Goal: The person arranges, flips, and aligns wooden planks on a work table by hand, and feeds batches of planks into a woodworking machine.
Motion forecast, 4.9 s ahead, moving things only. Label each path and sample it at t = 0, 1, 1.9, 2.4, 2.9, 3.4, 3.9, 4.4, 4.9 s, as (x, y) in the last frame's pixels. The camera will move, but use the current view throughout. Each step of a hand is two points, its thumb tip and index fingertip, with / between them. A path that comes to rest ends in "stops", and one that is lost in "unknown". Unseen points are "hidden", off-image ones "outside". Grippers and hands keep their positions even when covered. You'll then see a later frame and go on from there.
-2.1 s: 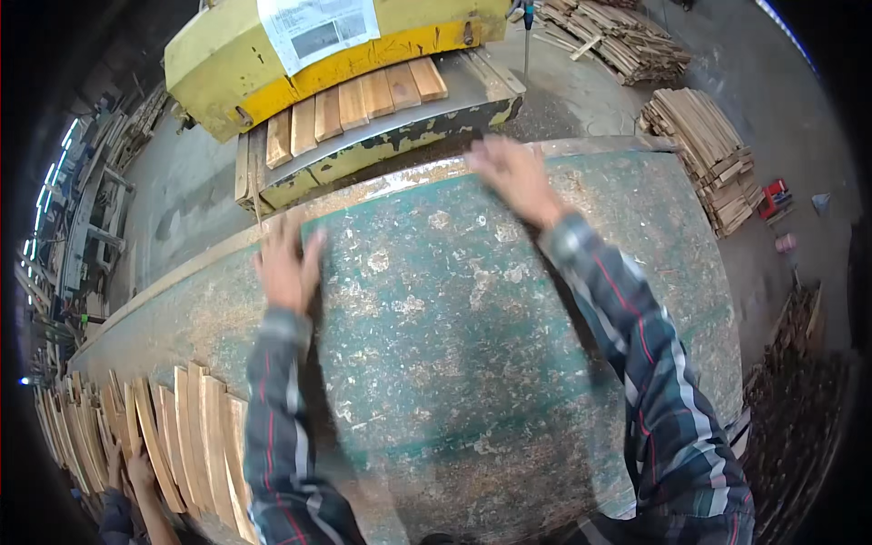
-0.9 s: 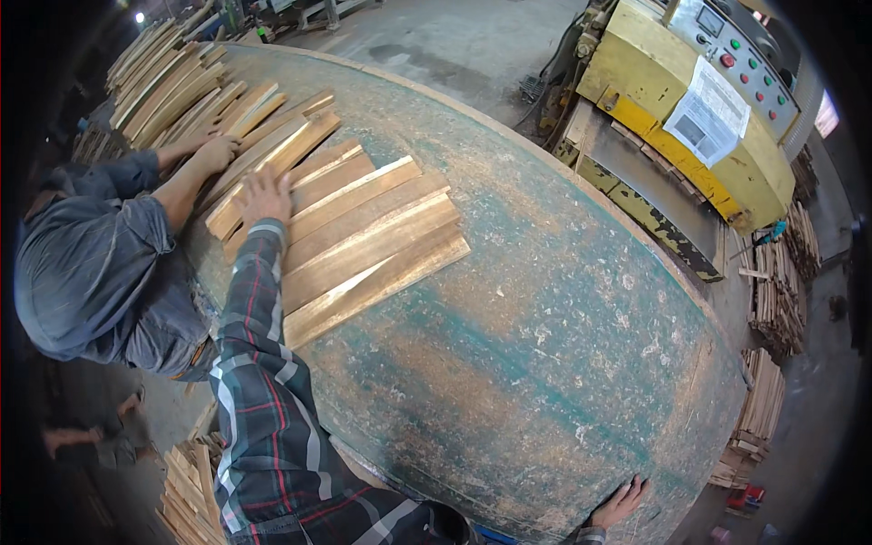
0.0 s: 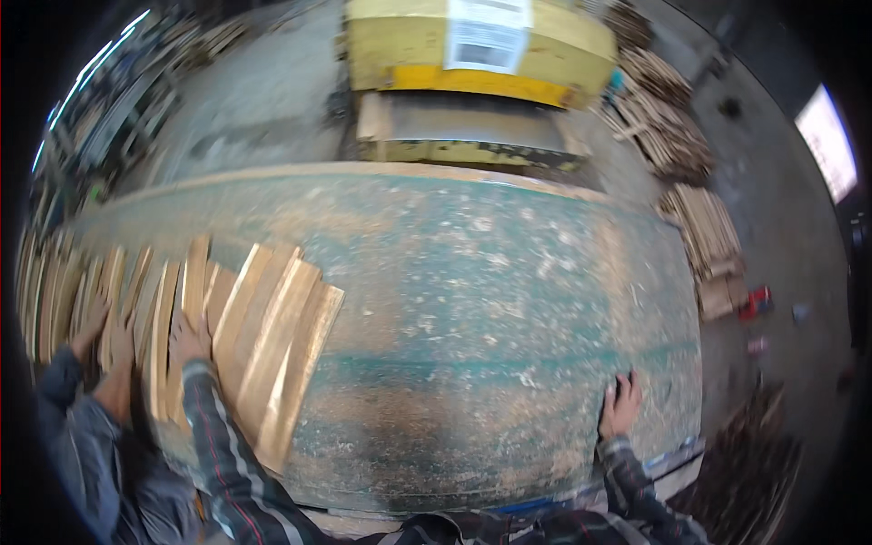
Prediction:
batch of wooden planks: (259, 341) (529, 378) (537, 362) (503, 167) (478, 105) (478, 105) hidden hidden hidden
batch of wooden planks: hidden (230, 331) (230, 331) (230, 331) (241, 334) (251, 325) (261, 327) (334, 329) (517, 346)
left hand: (202, 316)/(178, 309) (440, 364)/(407, 325) (489, 464)/(461, 409) (486, 216)/(453, 178) (327, 322)/(299, 294) (223, 333)/(196, 320) (174, 308)/(157, 317) (266, 318)/(221, 319) (415, 411)/(388, 387)
right hand: (611, 390)/(621, 378) (555, 464)/(593, 418) (555, 475)/(602, 426) (561, 235)/(583, 202) (581, 352)/(586, 347) (601, 390)/(613, 372) (615, 390)/(627, 376) (597, 388)/(614, 373) (568, 403)/(590, 377)

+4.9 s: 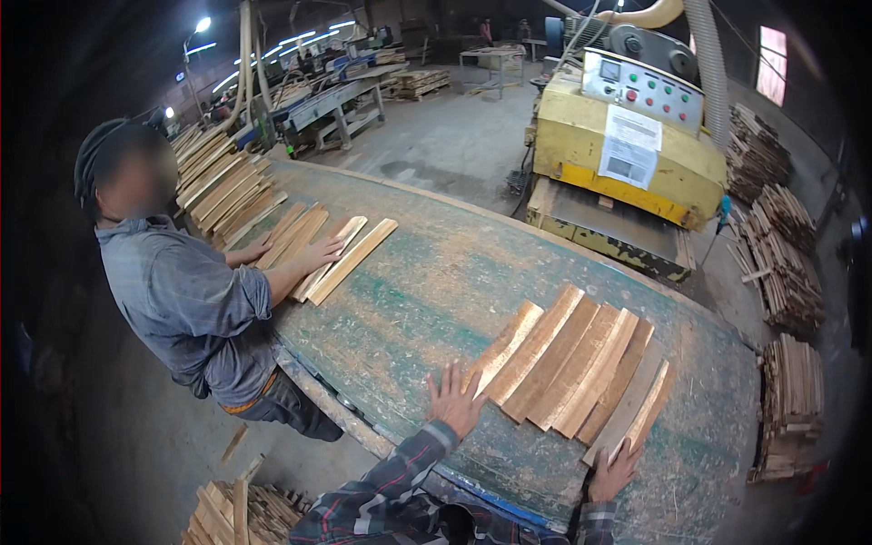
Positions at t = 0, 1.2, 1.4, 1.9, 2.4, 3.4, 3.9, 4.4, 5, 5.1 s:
batch of wooden planks: (579, 365) (604, 380) (603, 377) (621, 310) (639, 220) hidden hidden hidden hidden hidden
batch of wooden planks: hidden (398, 282) (398, 282) (398, 282) (398, 282) (397, 298) (439, 317) (588, 392) (584, 400) (584, 401)
reddish wooden plank: hidden hidden hidden hidden hidden (348, 259) (386, 281) (523, 341) (529, 355) (528, 355)
left hand: (486, 396)/(477, 369) (519, 398)/(502, 351) (513, 434)/(511, 376) (545, 390)/(539, 341) (537, 282)/(536, 254) (339, 271)/(320, 265) (391, 294)/(363, 287) (508, 380)/(497, 353) (535, 417)/(513, 380) (534, 421)/(513, 384)
right hand: (602, 451)/(630, 441) (586, 464)/(635, 439) (573, 479)/(629, 445) (611, 416)/(653, 382) (636, 341)/(638, 347) (624, 442)/(639, 437) (614, 441)/(638, 437) (591, 441)/(615, 432) (587, 451)/(616, 437) (587, 454)/(616, 439)

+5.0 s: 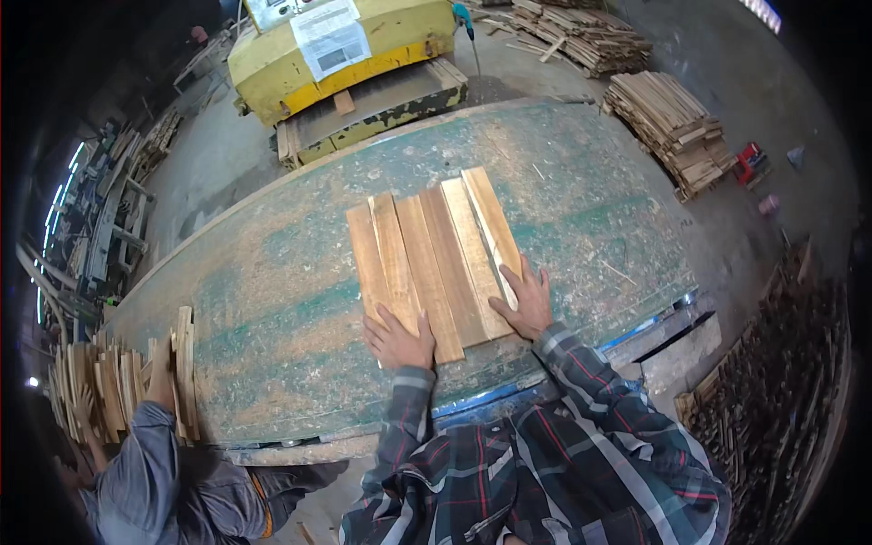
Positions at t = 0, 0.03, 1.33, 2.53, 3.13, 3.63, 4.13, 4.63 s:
batch of wooden planks: (443, 266) (443, 266) (448, 244) (439, 274) (440, 269) (434, 249) (403, 200) (365, 87)
reddish wooden plank: (369, 272) (369, 274) (341, 124) (365, 281) (367, 274) (366, 262) (349, 217) (328, 105)
pale-edged wooden plank: hidden hidden (254, 283) (293, 301) (348, 289) (345, 270) (328, 218) (314, 112)
left hand: (420, 314)/(374, 304) (423, 318)/(377, 308) (349, 146)/(337, 140) (326, 345)/(299, 336) (463, 370)/(424, 321) (431, 361)/(383, 315) (415, 322)/(379, 280) (336, 181)/(323, 171)
right hand: (489, 301)/(504, 267) (492, 304)/(507, 270) (500, 312)/(510, 288) (495, 371)/(492, 305) (497, 351)/(510, 286) (487, 341)/(504, 273) (463, 291)/(471, 229) (419, 155)/(425, 153)

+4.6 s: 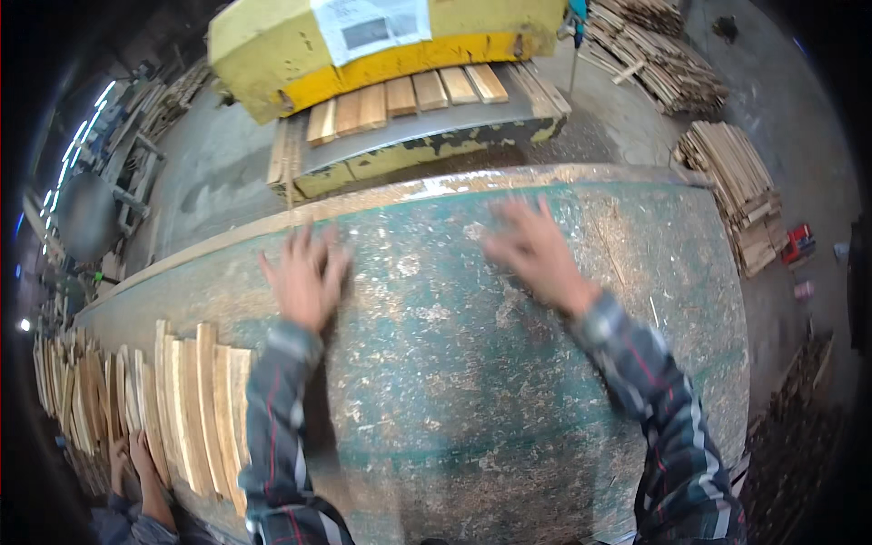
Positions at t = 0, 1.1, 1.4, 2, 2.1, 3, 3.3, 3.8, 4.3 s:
batch of wooden planks: (204, 413) (247, 397) (284, 407) (407, 454) (408, 453) (413, 440) (417, 439) (419, 441) (435, 454)
brown wooden plank: hidden (162, 442) (162, 442) (162, 442) (162, 442) (171, 438) (204, 414) (292, 423) (319, 441)
left hand: (346, 255)/(327, 227) (188, 404)/(173, 411) (226, 405)/(205, 413) (389, 458)/(341, 443) (395, 458)/(346, 441) (197, 435)/(172, 423) (215, 433)/(194, 425) (305, 444)/(269, 427) (344, 445)/(307, 426)
right hand: (493, 252)/(500, 241) (602, 407)/(625, 375) (594, 404)/(623, 367) (476, 495)/(509, 455) (478, 492)/(511, 454) (495, 490)/(523, 457) (503, 493)/(527, 461) (502, 489)/(517, 458) (528, 479)/(554, 448)

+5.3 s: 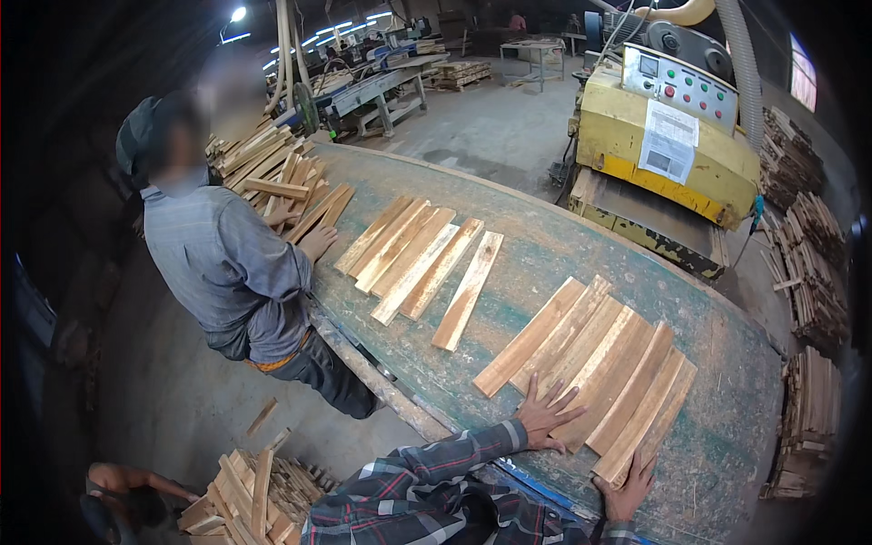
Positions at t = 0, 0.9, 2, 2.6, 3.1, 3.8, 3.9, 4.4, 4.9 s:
brown wooden plank: (529, 337) (533, 330) (538, 326) (545, 318) stops
left hand: (563, 453)/(584, 409) (532, 434)/(542, 387) (536, 429)/(538, 379) (548, 408)/(538, 359) (527, 441)/(541, 384) (518, 450)/(529, 398) (518, 450)/(529, 398) unknown

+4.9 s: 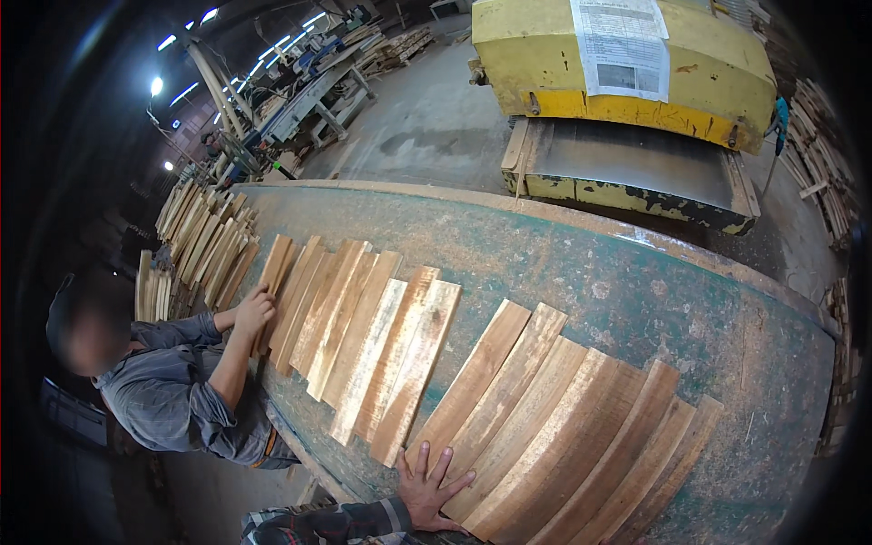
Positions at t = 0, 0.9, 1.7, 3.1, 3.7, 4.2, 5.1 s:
batch of wooden planks: (579, 439) (577, 445) (572, 450) (637, 128) (637, 128) (637, 128) hidden
brown wooden plank: (470, 381) (462, 395) (446, 407) (553, 129) (553, 129) hidden hidden
batch of wooden planks: (371, 341) (371, 341) (371, 341) (371, 341) (400, 330) (405, 340) (548, 443)
left hand: (466, 532)/(476, 478) (482, 513)/(490, 460) (494, 504)/(500, 452) (580, 223)/(569, 194) (325, 316)/(306, 307) (336, 309)/(322, 305) (465, 390)/(447, 359)
right hand: outside/(608, 523) outside/(618, 524) outside/(621, 524) (704, 252)/(719, 235) (627, 500)/(654, 484) (634, 498)/(669, 483) (600, 508)/(636, 482)

